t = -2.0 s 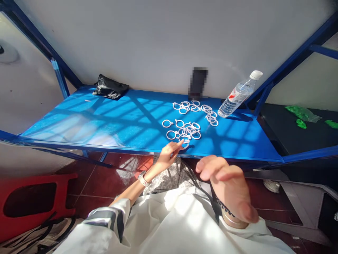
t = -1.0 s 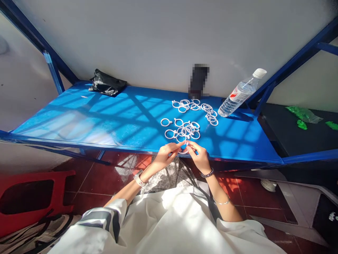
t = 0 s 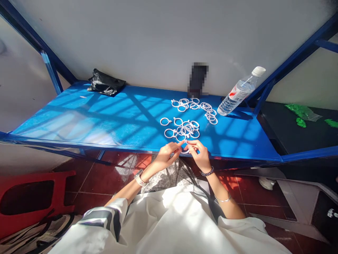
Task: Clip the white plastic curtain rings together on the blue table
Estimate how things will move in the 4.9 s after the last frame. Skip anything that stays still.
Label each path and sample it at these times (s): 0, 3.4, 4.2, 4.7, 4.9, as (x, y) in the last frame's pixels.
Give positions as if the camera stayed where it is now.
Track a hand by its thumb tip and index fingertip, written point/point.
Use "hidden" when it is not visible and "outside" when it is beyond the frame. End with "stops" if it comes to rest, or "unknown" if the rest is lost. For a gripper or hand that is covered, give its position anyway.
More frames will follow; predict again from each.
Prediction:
white plastic curtain ring: (183, 147) (176, 125) (188, 141) (189, 154) (189, 156)
left hand: (180, 151)/(186, 141) (182, 124)/(183, 118) (193, 140)/(195, 134) (190, 152)/(190, 142) (190, 154)/(190, 145)

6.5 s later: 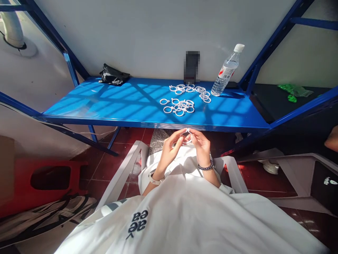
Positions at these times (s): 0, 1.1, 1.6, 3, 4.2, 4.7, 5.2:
white plastic curtain ring: (186, 137) (182, 137) (182, 140) (182, 118) stops
left hand: (184, 138)/(186, 129) (190, 143)/(185, 129) (190, 146)/(188, 134) (187, 123)/(188, 112) (185, 127)/(180, 119) (184, 126)/(178, 121) (184, 126)/(178, 121)
right hand: (191, 136)/(188, 130) (190, 136)/(187, 134) (189, 136)/(188, 132) (188, 118)/(188, 117) (186, 121)/(186, 121) stops

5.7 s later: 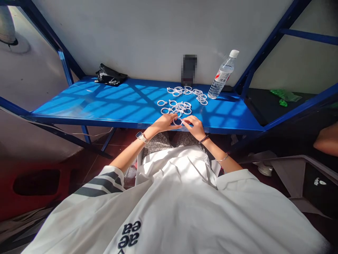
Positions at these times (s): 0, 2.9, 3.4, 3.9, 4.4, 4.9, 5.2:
white plastic curtain ring: (177, 121) (183, 110) (181, 113) (181, 112) (177, 114) (177, 113) (178, 111)
right hand: (183, 121)/(181, 121) (183, 113)/(184, 114) (183, 114)/(184, 114) (181, 114)/(182, 114) (181, 114)/(181, 113) (181, 111)/(181, 111) (183, 109)/(182, 109)

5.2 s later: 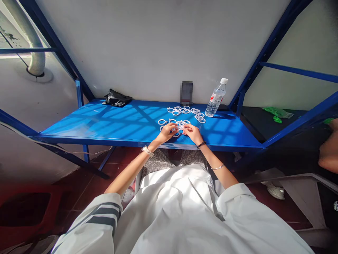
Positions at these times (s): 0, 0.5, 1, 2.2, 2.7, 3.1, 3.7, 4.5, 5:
left hand: (179, 130)/(178, 131) (179, 132)/(178, 132) (179, 131)/(177, 131) (179, 129)/(177, 129) (180, 133)/(178, 131) (181, 135)/(180, 128) (180, 133)/(180, 130) (182, 137)/(180, 129) (182, 137)/(180, 129)

